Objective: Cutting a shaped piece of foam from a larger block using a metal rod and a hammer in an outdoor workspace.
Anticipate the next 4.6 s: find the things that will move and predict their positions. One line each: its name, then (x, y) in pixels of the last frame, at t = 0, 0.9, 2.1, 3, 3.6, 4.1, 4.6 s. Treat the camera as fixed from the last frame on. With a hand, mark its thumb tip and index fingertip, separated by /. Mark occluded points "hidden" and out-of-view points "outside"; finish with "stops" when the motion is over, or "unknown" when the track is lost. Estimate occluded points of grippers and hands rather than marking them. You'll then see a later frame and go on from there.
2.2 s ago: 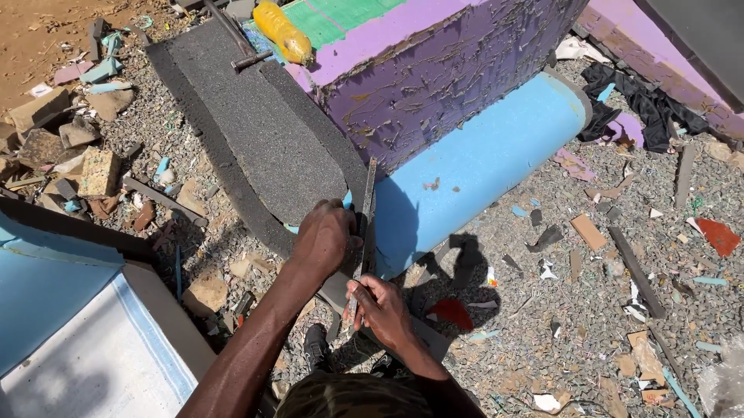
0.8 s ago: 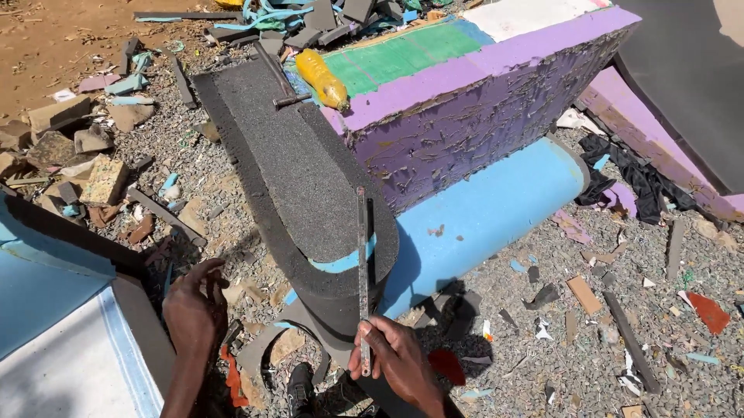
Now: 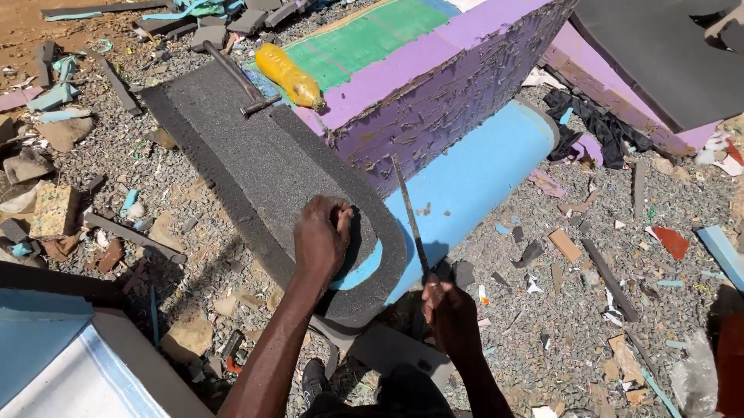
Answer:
metal hacksaw blade: (412, 223) (359, 183) (340, 168) (414, 272) (401, 222) (400, 174) (344, 147)
left hand: (348, 214)/(344, 217) (351, 199)/(348, 205) (325, 226)/(304, 222) (323, 224)/(302, 220) (295, 267)/(262, 270) (312, 262)/(254, 276) (307, 253)/(257, 272)
right hand: (433, 289)/(426, 313) (394, 219)/(395, 240) (375, 192)/(382, 208) (466, 300)/(471, 326) (438, 256)/(445, 277) (435, 231)/(426, 248) (377, 214)/(373, 239)

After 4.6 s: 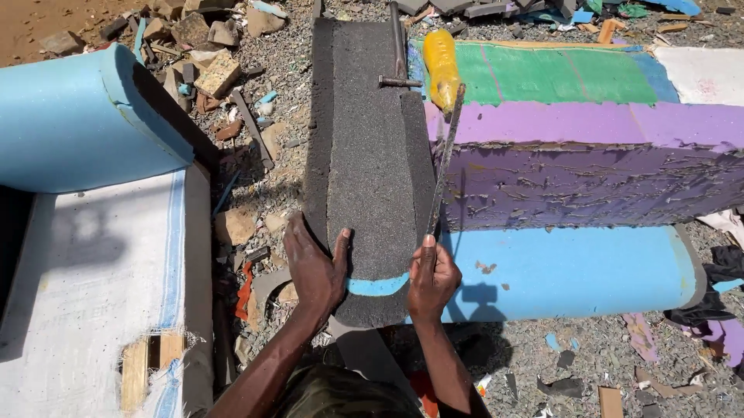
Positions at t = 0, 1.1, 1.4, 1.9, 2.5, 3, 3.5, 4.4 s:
metal hacksaw blade: (444, 168) (411, 173) (410, 178) (408, 170) (420, 176) (441, 176) (466, 204) (427, 223)
left hand: (345, 238)/(298, 224) (347, 233)/(299, 214) (331, 235)/(296, 212) (267, 217)/(267, 214) (181, 175)/(191, 176) (206, 147)/(216, 154) (309, 51)/(317, 56) (422, 142)/(428, 146)
right hand: (430, 249)/(410, 268) (407, 239)/(397, 250) (411, 241)/(397, 249) (406, 235)/(398, 253) (415, 231)/(407, 252) (434, 232)/(415, 256) (443, 253)/(423, 275) (361, 212)/(338, 209)

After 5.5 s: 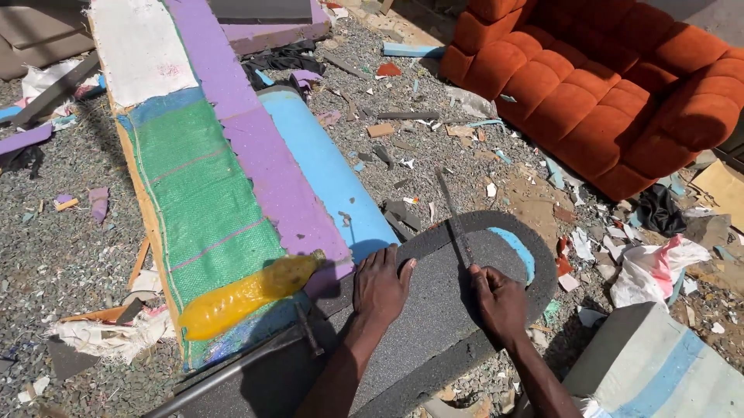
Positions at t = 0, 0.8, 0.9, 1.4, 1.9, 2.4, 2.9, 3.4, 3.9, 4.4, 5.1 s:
metal hacksaw blade: (456, 221) (497, 227) (493, 242) (495, 280) (484, 291) (531, 250) (536, 236) (524, 242) (530, 256) (538, 299) (552, 305)
left hand: (413, 263)/(394, 251) (407, 268)/(389, 245) (407, 266)/(389, 244) (434, 238)/(408, 226) (446, 236)/(418, 229) (447, 235)/(412, 224) (450, 238)/(415, 235) (446, 240)/(409, 229) (445, 237)/(410, 229) (441, 235)/(412, 231) (439, 235)/(416, 231)
right hand: (480, 274)/(478, 299) (525, 290)/(522, 319) (526, 301)/(521, 325) (523, 329)/(530, 359) (507, 349)/(498, 370) (551, 306)/(543, 329) (561, 279)/(562, 305) (559, 285)/(559, 307) (566, 305)/(571, 330) (573, 357)/(572, 384) (547, 363)/(530, 382)

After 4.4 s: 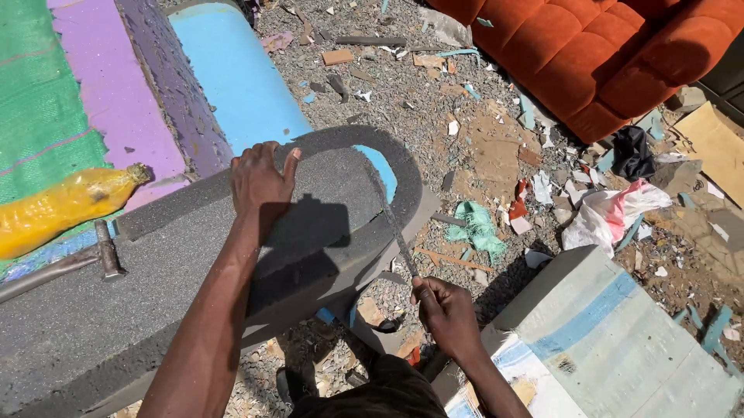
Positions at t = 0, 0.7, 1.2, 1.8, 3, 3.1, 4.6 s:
metal hacksaw blade: (393, 223) (394, 227) (388, 236) (375, 224) (364, 271) (353, 259) (353, 251)
left hand: (296, 150)/(276, 149) (295, 151)/(281, 148) (337, 194)/(338, 195) (373, 227)/(371, 227) (355, 216)/(361, 211) (357, 225)/(354, 220) (366, 234)/(370, 229)
right hand: (418, 284)/(414, 312) (379, 289)/(360, 309) (362, 299)/(343, 315) (348, 266)/(326, 283) (313, 325)/(296, 338) (312, 306)/(294, 324) (318, 295)/(300, 321)

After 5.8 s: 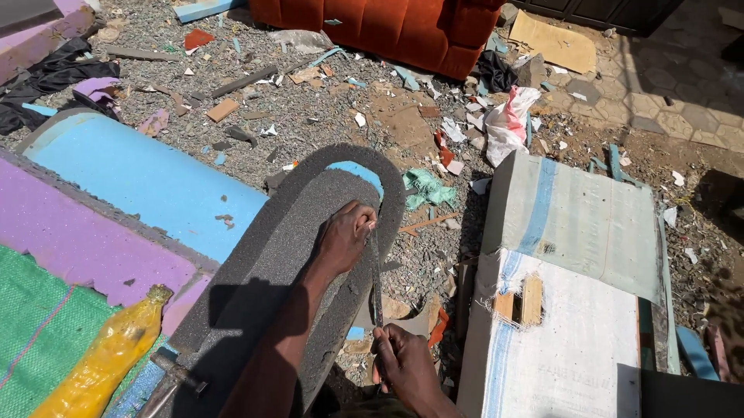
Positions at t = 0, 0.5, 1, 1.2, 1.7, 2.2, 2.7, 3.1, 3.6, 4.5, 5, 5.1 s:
metal hacksaw blade: (375, 279) (407, 252) (432, 231) (409, 214) (401, 166) (365, 184) (429, 102) (349, 180) (442, 78) (374, 203) (335, 360) (423, 269)
left hand: (367, 226)/(373, 220) (371, 214)/(371, 213) (348, 229)/(345, 225) (348, 235)/(343, 228) (310, 206)/(291, 191) (293, 199)/(263, 209) (275, 202)/(259, 209) (253, 207)/(244, 206) (230, 246)/(224, 257) (240, 249)/(233, 256) (203, 295)/(201, 280) (193, 324)/(197, 311)

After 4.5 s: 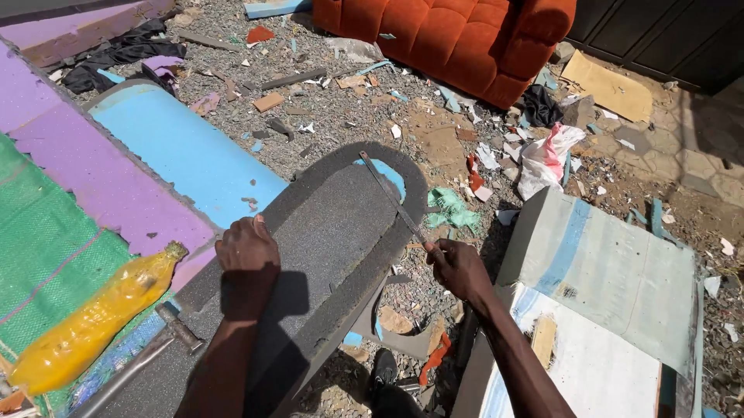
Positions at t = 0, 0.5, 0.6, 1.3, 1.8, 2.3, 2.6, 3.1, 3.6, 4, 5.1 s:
metal hacksaw blade: (395, 202) (328, 345) (431, 267) (367, 245) (337, 242) (302, 285) (265, 309) (239, 346) (242, 304) (252, 312) (204, 338)
metal hammer: (126, 375) (126, 375) (126, 375) (126, 375) (126, 375) (126, 375) (126, 375) (110, 393) (76, 381) (20, 248) (21, 243)
left hand: (259, 222)/(252, 229) (216, 255)/(217, 242) (202, 280)/(208, 269) (245, 362)/(228, 345) (234, 368)/(222, 349) (238, 361)/(229, 342) (155, 400)/(153, 398) outside/(94, 410) outside/(52, 413) (2, 286)/outside (118, 349)/(90, 302)
right hand: (425, 244)/(429, 267) outside (427, 384)/(411, 400) (384, 302)/(381, 331) (362, 312)/(366, 335) (339, 353)/(329, 374) (266, 379)/(258, 389) outside (216, 369)/(217, 403) (208, 382)/(197, 412) (164, 381)/outside

